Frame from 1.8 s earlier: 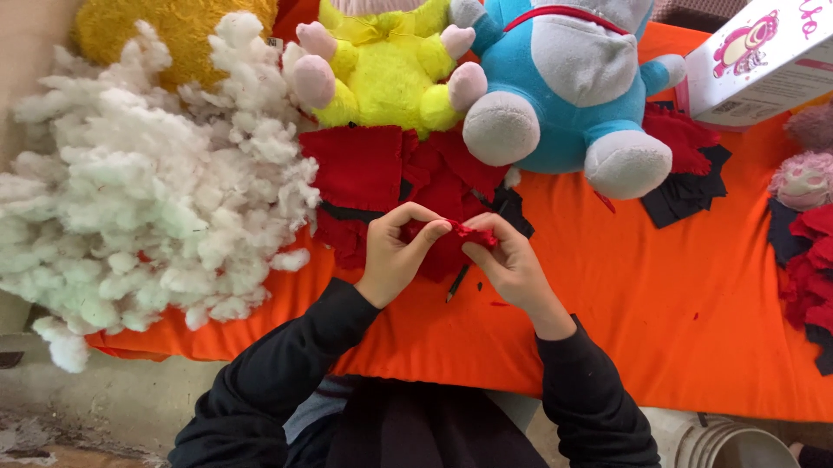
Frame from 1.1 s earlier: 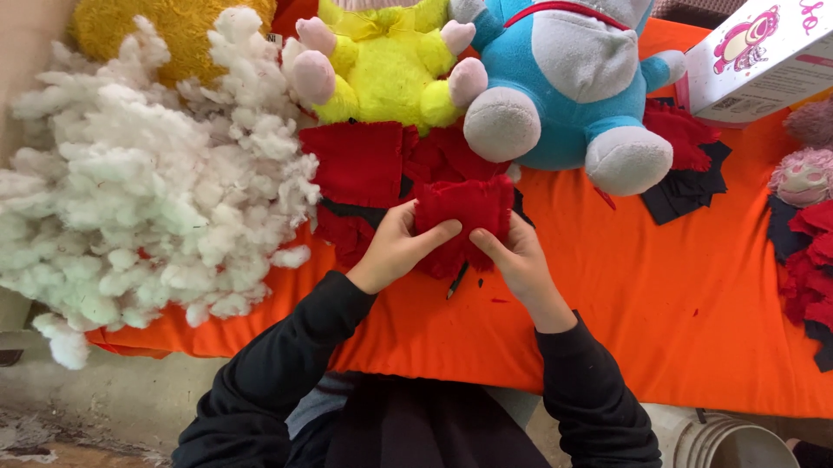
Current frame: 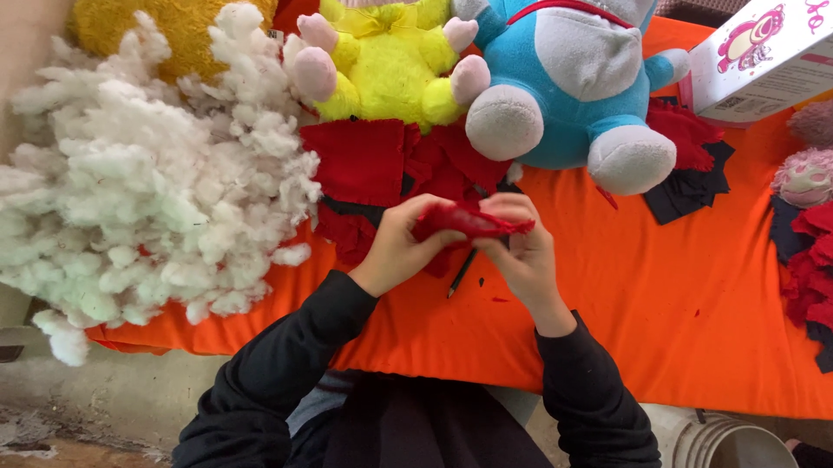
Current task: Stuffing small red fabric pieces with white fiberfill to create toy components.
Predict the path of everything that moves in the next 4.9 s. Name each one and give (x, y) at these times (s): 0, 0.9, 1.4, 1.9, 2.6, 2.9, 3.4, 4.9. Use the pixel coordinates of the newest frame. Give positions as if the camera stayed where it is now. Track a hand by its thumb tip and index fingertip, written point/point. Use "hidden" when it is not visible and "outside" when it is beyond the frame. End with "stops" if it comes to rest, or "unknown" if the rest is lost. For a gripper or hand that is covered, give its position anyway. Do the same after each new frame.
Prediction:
stuffed red fabric pouch: (469, 225) (465, 235) (466, 227) (462, 231) (469, 232) (469, 229) (462, 229) (468, 205)
left hand: (461, 231)/(458, 213) (471, 246)/(461, 236) (464, 235)/(457, 227) (451, 212)/(452, 203) (457, 224)/(455, 219) (475, 232)/(473, 207) (477, 236)/(470, 219) (464, 213)/(458, 203)
right hand: (473, 239)/(485, 212) (473, 242)/(489, 233) (474, 236)/(484, 224) (476, 231)/(479, 222) (484, 226)/(486, 221) (487, 224)/(494, 225) (493, 222)/(491, 217) (465, 238)/(458, 213)

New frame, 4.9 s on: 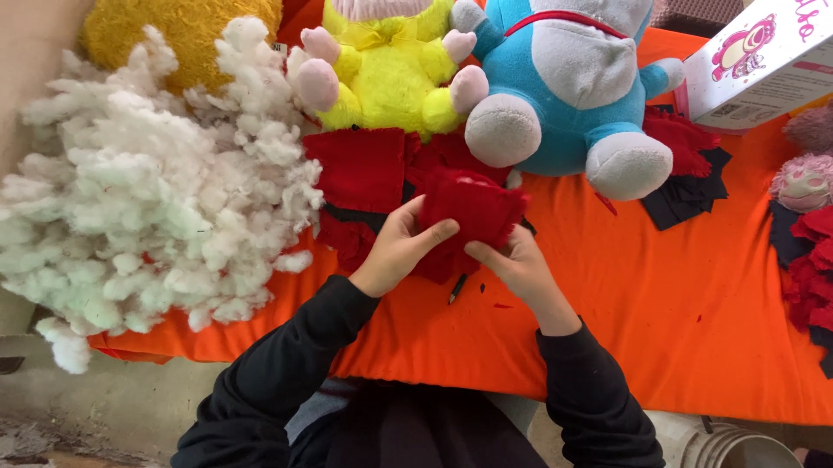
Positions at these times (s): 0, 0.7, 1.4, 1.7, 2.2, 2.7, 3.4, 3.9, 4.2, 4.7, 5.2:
stuffed red fabric pouch: (470, 211) (476, 223) (465, 229) (466, 237) (468, 238) (462, 238) (455, 237) (457, 240) (458, 242) (458, 229) (459, 248)
left hand: (466, 218)/(461, 209) (469, 225)/(465, 219) (467, 226)/(462, 219) (475, 233)/(468, 228) (471, 233)/(468, 224) (473, 247)/(467, 220) (468, 245)/(463, 229) (464, 228)/(462, 230) (460, 221)/(466, 219) (469, 227)/(462, 223) (479, 249)/(467, 231)
right hand: (467, 243)/(460, 219) (473, 245)/(472, 225) (470, 237)/(472, 223) (474, 238)/(475, 237) (473, 243)/(474, 241) (475, 244)/(482, 225) (463, 253)/(455, 230) (454, 256)/(465, 239) (458, 248)/(466, 250) (468, 241)/(494, 194) (484, 228)/(475, 239)

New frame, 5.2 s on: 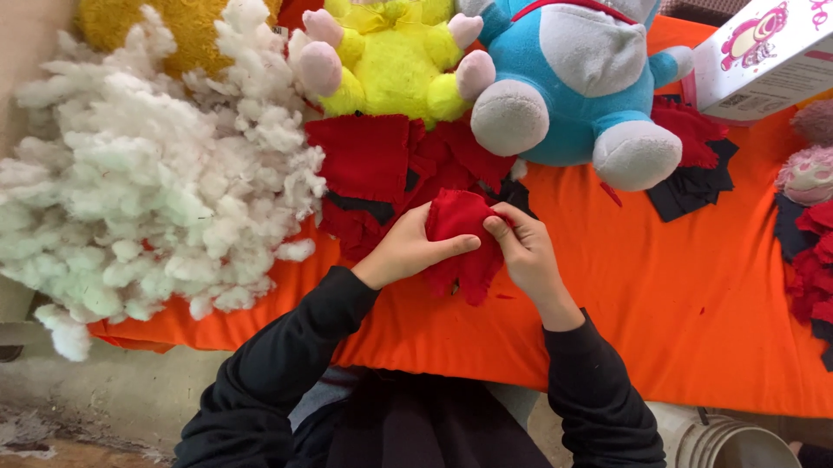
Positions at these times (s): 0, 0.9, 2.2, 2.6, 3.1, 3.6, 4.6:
stuffed red fabric pouch: (463, 238) (472, 220) (475, 244) (474, 244) (474, 243) (476, 222) (487, 199)
left hand: (485, 239)/(472, 221) (477, 229)/(472, 213) (472, 230)/(476, 242) (447, 215)/(464, 232) (479, 229)/(484, 225) (480, 220)/(476, 208) (485, 228)/(474, 220)
right hand: (489, 218)/(479, 229) (489, 222)/(488, 218) (482, 235)/(489, 233) (479, 236)/(485, 226) (484, 223)/(487, 217) (473, 222)/(474, 215) (482, 235)/(476, 235)

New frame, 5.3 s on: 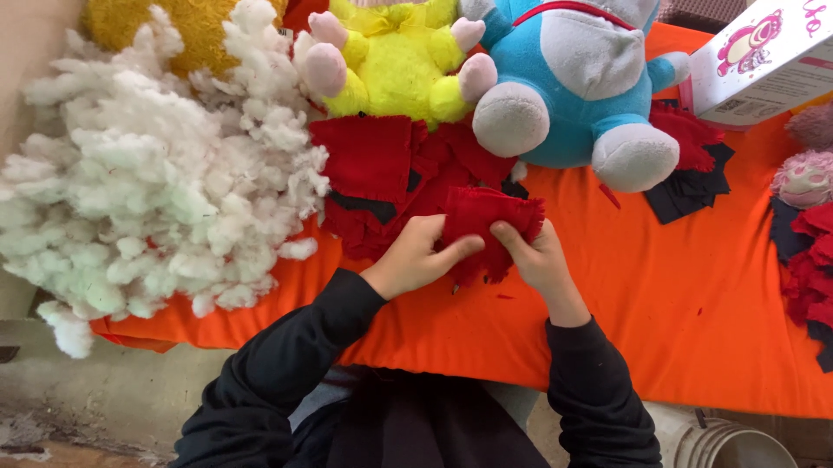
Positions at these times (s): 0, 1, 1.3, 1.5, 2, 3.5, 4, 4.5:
stuffed red fabric pouch: (489, 229) (586, 217) (623, 229) (629, 234) stops
flat red fabric piece: hidden hidden hidden hidden (449, 160) (456, 169) (397, 156) (396, 159)
flat red fabric piece: hidden hidden hidden hidden hidden hidden (468, 168) (501, 179)
left hand: (487, 232)/(474, 243) (476, 235)/(482, 228) (474, 236)/(481, 232) (468, 230)/(475, 229) (419, 180)/(391, 163) (424, 169)/(417, 167) (382, 157)/(377, 160) (259, 102)/(181, 84)
right hand: (495, 219)/(485, 231) (595, 250)/(578, 217) (586, 261)/(611, 221) (599, 237)/(648, 194) (550, 250)/(580, 209) (503, 182)/(521, 170) (496, 203)/(486, 190) (518, 191)/(520, 179)

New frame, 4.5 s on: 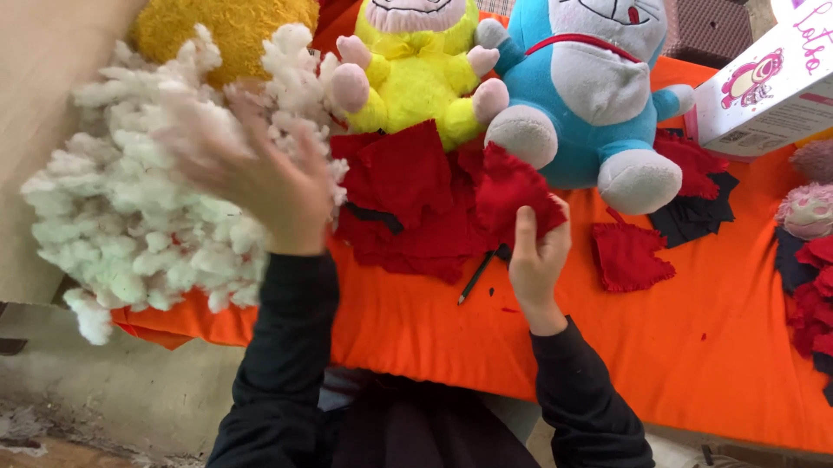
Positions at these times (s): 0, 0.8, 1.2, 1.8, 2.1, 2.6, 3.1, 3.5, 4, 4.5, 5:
flat red fabric piece: (512, 195) (493, 212) (486, 244) stops
small clump of white fiberfill: hidden (152, 119) (416, 167) (522, 222) (516, 219) (503, 229) (477, 199) (439, 167) (457, 164) (485, 194) (488, 196)
left hand: (291, 114)/(227, 93) (171, 123)/(108, 130) (417, 162)/(413, 146) (305, 131)/(251, 97) (433, 177)/(374, 124) (517, 256)/(522, 202) (475, 199)/(488, 181) (428, 167)/(439, 165) (443, 168)/(452, 161) (477, 195)/(481, 183) (486, 205)/(491, 189)
right hand: (527, 208)/(529, 197) (516, 209)/(536, 208) (477, 220)/(502, 185) (538, 214)/(524, 197) (551, 223)/(512, 197) (526, 227)/(506, 225) (477, 227)/(494, 208) (546, 202)/(552, 197) (378, 166)/(374, 121) (509, 194)/(511, 184) (504, 210)/(517, 190)

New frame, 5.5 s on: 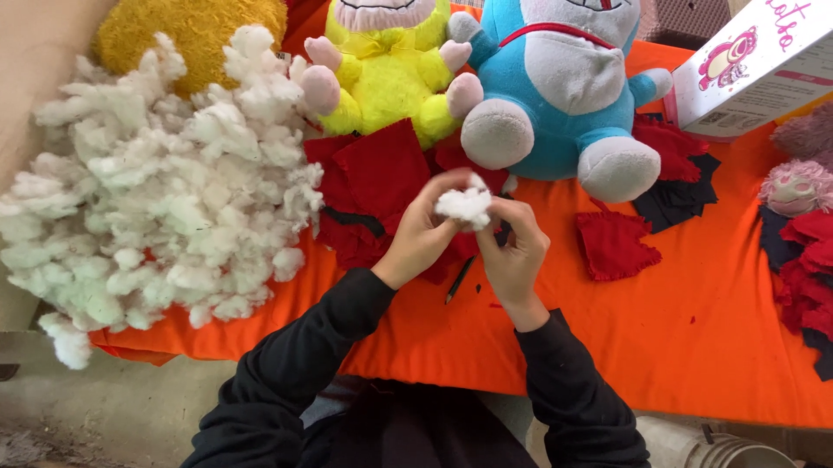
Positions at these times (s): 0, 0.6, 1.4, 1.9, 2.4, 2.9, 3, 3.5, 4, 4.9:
small clump of white fiberfill: (465, 204) (475, 204) (474, 204) (463, 204) (468, 203) (483, 196) (491, 189) (478, 199) (504, 197) (540, 212)
left hand: (471, 206)/(475, 173) (472, 208)/(478, 195) (464, 208)/(475, 201) (464, 213)/(477, 201) (469, 216)/(466, 195) (461, 198)/(469, 200) (464, 193)/(459, 173) (469, 208)/(475, 194) (473, 210)/(477, 201) (454, 185)/(442, 172)
right hand: (478, 209)/(485, 202) (514, 195)/(520, 189) (531, 189)/(546, 187) (488, 207)/(489, 197) (493, 203)/(492, 191) (517, 196)/(523, 186) (543, 189)/(549, 181) (485, 211)/(488, 190) (543, 189)/(553, 184) (528, 196)/(527, 192)

